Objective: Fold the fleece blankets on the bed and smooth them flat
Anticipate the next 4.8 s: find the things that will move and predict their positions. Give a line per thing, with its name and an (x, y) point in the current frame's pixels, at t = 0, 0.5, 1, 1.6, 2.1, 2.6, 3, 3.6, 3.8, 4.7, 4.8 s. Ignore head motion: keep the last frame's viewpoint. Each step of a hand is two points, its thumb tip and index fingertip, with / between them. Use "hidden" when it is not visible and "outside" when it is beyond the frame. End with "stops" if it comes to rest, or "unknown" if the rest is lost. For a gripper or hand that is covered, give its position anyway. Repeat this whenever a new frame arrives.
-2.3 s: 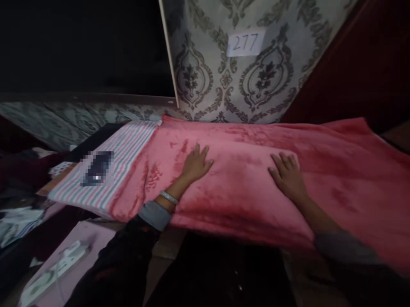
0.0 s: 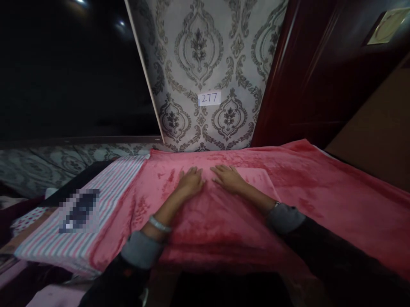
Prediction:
left hand: (202, 182)/(201, 172) (202, 178)/(198, 170) (202, 177)/(198, 169) (234, 226)/(231, 202) (237, 229)/(233, 205) (203, 225)/(194, 203) (202, 229)/(196, 205) (203, 230)/(195, 205) (202, 232)/(196, 206) (186, 217)/(185, 197) (187, 209)/(190, 191)
right hand: (212, 181)/(210, 171) (225, 175)/(226, 171) (264, 177)/(266, 170) (240, 212)/(237, 197) (280, 214)/(278, 200) (192, 204)/(185, 191) (205, 176)/(203, 171) (181, 196)/(178, 183) (180, 182)/(179, 177) (195, 223)/(187, 207) (193, 237)/(183, 218)

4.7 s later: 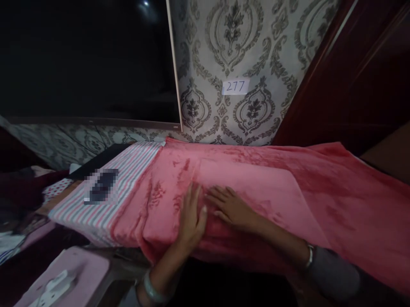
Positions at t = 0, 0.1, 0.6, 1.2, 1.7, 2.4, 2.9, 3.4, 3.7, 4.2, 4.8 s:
left hand: (203, 205)/(202, 185) (204, 197)/(208, 180) (203, 181)/(202, 168) (252, 200)/(258, 185) (242, 163)/(239, 162) (279, 189)/(286, 177) (277, 168)/(276, 163) (299, 206)/(305, 201) (291, 178)/(295, 176) (292, 165)/(290, 157) (255, 222)/(257, 199)
right hand: (211, 212)/(203, 195) (208, 225)/(199, 205) (205, 228)/(196, 210) (233, 242)/(222, 218) (236, 241)/(224, 217) (255, 235)/(243, 212) (257, 232)/(246, 210) (275, 242)/(268, 217) (276, 243)/(268, 217) (279, 243)/(271, 217) (263, 213)/(263, 194)

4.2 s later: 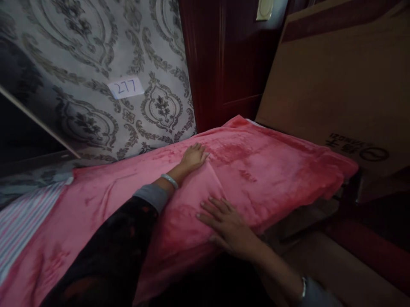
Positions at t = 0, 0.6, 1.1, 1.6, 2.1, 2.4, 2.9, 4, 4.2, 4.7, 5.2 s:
left hand: (207, 156)/(206, 148) (187, 230)/(185, 204) (196, 257)/(196, 231) (196, 261)/(196, 243) (142, 247)/(135, 224) (146, 248)/(141, 225) (135, 253)/(132, 233) (136, 252)/(129, 231) (135, 252)/(130, 230) (136, 237)/(134, 217) (173, 235)/(171, 212)
right hand: (206, 242)/(197, 218) (194, 215)/(191, 195) (183, 216)/(173, 205) (200, 169)/(198, 161) (149, 219)/(140, 206) (169, 189)/(165, 178) (149, 197)/(145, 183) (126, 224)/(120, 208) (146, 248)/(136, 228) (200, 230)/(194, 208) (213, 242)/(206, 221)

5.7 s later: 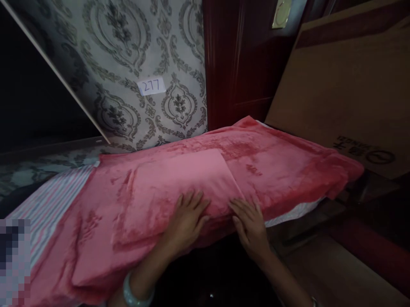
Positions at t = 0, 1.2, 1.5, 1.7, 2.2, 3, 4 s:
left hand: (207, 215)/(211, 199) (212, 152)/(213, 150) (212, 176)/(218, 172) (206, 194)/(214, 182) (182, 160)/(185, 158) (172, 192)/(176, 178) (151, 219)/(154, 202)
right hand: (234, 216)/(226, 202) (228, 215)/(222, 199) (208, 218)/(200, 202) (197, 223)/(191, 208) (198, 224)/(192, 209) (176, 238)/(167, 220) (175, 244)/(162, 228)

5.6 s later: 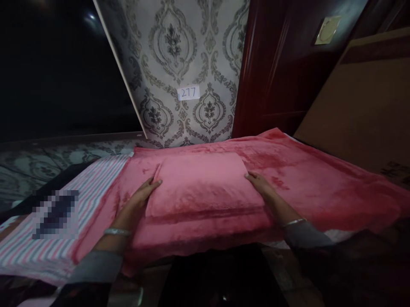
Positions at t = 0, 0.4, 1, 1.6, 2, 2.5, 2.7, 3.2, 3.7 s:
right hand: (243, 170)/(243, 167) (244, 183)/(243, 173) (217, 154)/(217, 151) (218, 158)/(219, 156) (219, 158)/(219, 155) (220, 159)/(220, 156) (220, 158)/(220, 156) (231, 166)/(231, 160) (254, 211)/(251, 191)

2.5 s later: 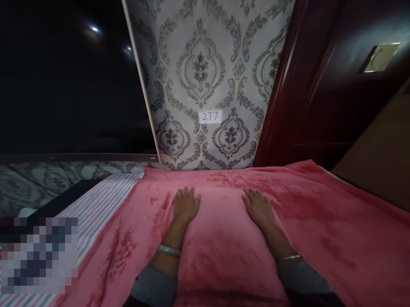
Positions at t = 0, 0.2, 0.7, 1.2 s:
left hand: (197, 197)/(192, 189) (197, 196)/(192, 188) (192, 202)/(189, 189) (166, 286)/(178, 256)
right hand: (245, 197)/(244, 191) (245, 196)/(244, 191) (261, 211)/(260, 199) (308, 304)/(296, 260)

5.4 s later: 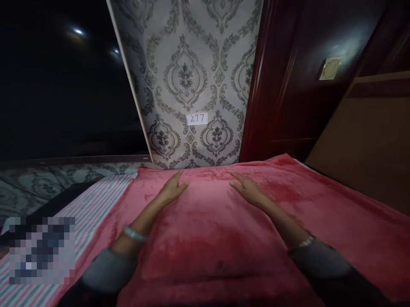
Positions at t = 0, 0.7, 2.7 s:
folded pink fleece blanket: (210, 217) (210, 226) (207, 198)
left hand: (186, 182)/(183, 171) (182, 187)/(179, 191) unknown
right hand: (230, 182)/(228, 173) (231, 185)/(231, 186) (255, 158)/(254, 157)

